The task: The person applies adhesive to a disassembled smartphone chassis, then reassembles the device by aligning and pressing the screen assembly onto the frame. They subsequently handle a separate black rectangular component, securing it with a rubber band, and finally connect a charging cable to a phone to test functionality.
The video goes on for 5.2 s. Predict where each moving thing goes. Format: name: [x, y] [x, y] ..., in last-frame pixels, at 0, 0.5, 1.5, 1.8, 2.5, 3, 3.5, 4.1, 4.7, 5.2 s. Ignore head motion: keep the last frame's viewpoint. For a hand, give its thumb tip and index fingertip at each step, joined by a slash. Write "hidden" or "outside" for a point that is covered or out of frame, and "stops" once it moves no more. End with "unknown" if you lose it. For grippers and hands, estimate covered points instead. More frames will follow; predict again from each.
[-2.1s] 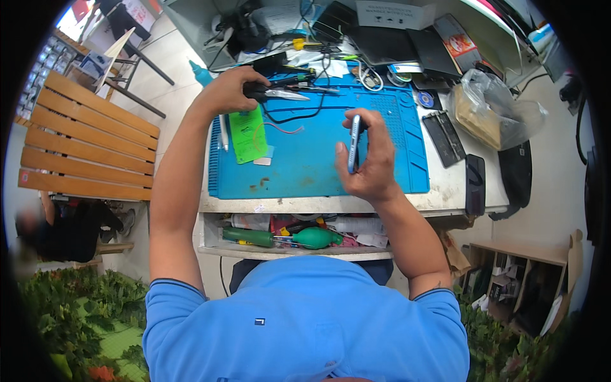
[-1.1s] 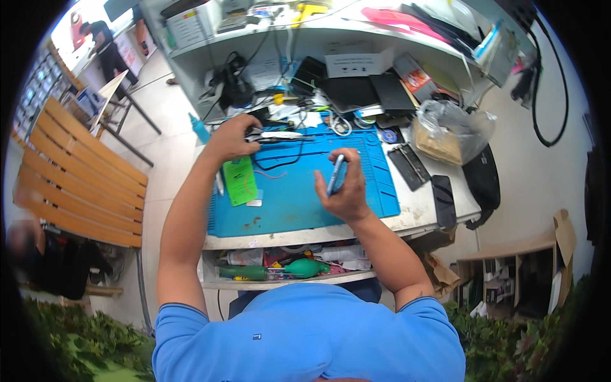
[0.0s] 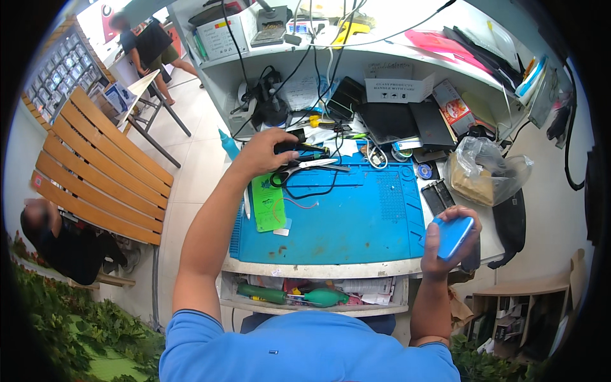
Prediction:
blue smartphone: [452, 236] [445, 240] [451, 263] [443, 258] [444, 269] [441, 265] [435, 264] stops
black-handled scissors: [298, 167] [298, 167] [298, 167] [298, 167] [305, 166] [289, 185] stops
white pen with blue square top: [246, 202] [246, 202] [246, 202] [246, 202] [246, 202] [246, 202] [243, 200] [243, 187] [281, 216] [297, 221]
black phone screen assembly: [289, 140] [280, 112] [300, 132] [305, 137] stops
dark green rotary tool: [263, 293] [263, 293] [275, 295] [276, 296] [264, 292] stops
left hand: [293, 159]/[294, 136] [280, 95]/[287, 84] [267, 298]/[278, 286] [269, 303]/[276, 292] [294, 183]/[304, 158] [274, 154]/[275, 139] [247, 183]/[241, 170] [247, 182]/[251, 136] [274, 227]/[286, 207] [279, 205]/[284, 178]
right hand: [432, 227]/[460, 210] [426, 232]/[452, 215] [441, 248]/[466, 234] [425, 248]/[451, 231] [427, 260]/[451, 245] [426, 257]/[447, 242] [419, 256]/[441, 239] [420, 257]/[441, 239] [415, 256]/[436, 238] [420, 254]/[442, 238]

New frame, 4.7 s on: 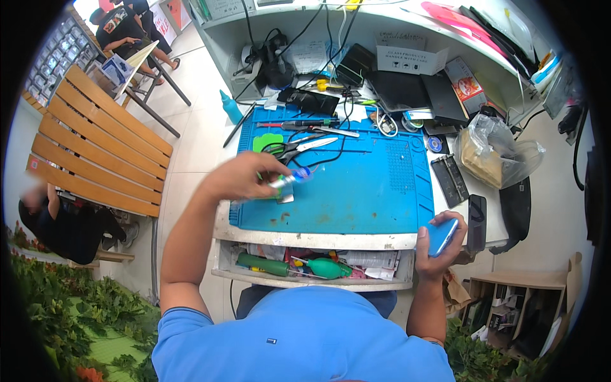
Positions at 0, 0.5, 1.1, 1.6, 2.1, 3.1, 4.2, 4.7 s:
blue smartphone: [440, 237] [445, 237] [446, 236] [450, 242] [448, 237] [456, 220] [460, 245] [448, 237]
white pen with blue square top: [284, 180] [303, 186] stops
left hand: [276, 193]/[290, 173] [282, 170]/[288, 143] [256, 55]/[251, 48] [278, 47]/[279, 34] [281, 37]/[272, 30] [257, 21]/[264, 27] [241, 136]/[234, 117] [249, 39]/[246, 38]
right hand: [424, 231]/[446, 214] [429, 230]/[452, 214] [431, 229]/[453, 213] [433, 234]/[455, 219] [433, 230]/[455, 215] [437, 213]/[460, 199] [444, 235]/[467, 219] [433, 229]/[456, 210]

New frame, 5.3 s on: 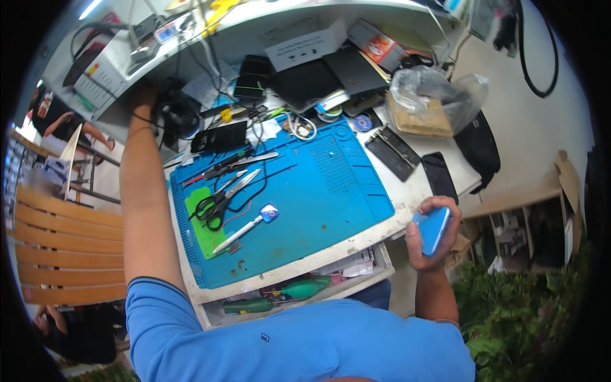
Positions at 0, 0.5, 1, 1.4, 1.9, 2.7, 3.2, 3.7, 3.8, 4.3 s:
blue smartphone: [432, 229] [414, 225] [337, 200] [332, 201] [337, 205] stops
black phone screen assembly: [220, 138] [220, 138] [220, 138] [220, 138] [220, 138] [220, 138] [225, 146] [224, 157] [225, 157] [197, 163]
flat black tablet panel: [304, 84] [304, 84] [304, 84] [304, 84] [318, 69] stops
left hand: [159, 79]/[150, 81] [148, 104]/[145, 97] [269, 121]/[258, 112] [293, 95]/[271, 87] [293, 69]/[286, 65] [275, 120]/[278, 105] [245, 136]/[247, 112] [246, 139]/[235, 121] [249, 139]/[240, 124] [252, 159]/[258, 145]
right hand: [412, 227]/[436, 202] [388, 224]/[409, 196] [308, 218]/[319, 188] [305, 220]/[314, 192] [309, 220]/[315, 192] [306, 224]/[318, 189] [308, 224]/[321, 191] stops

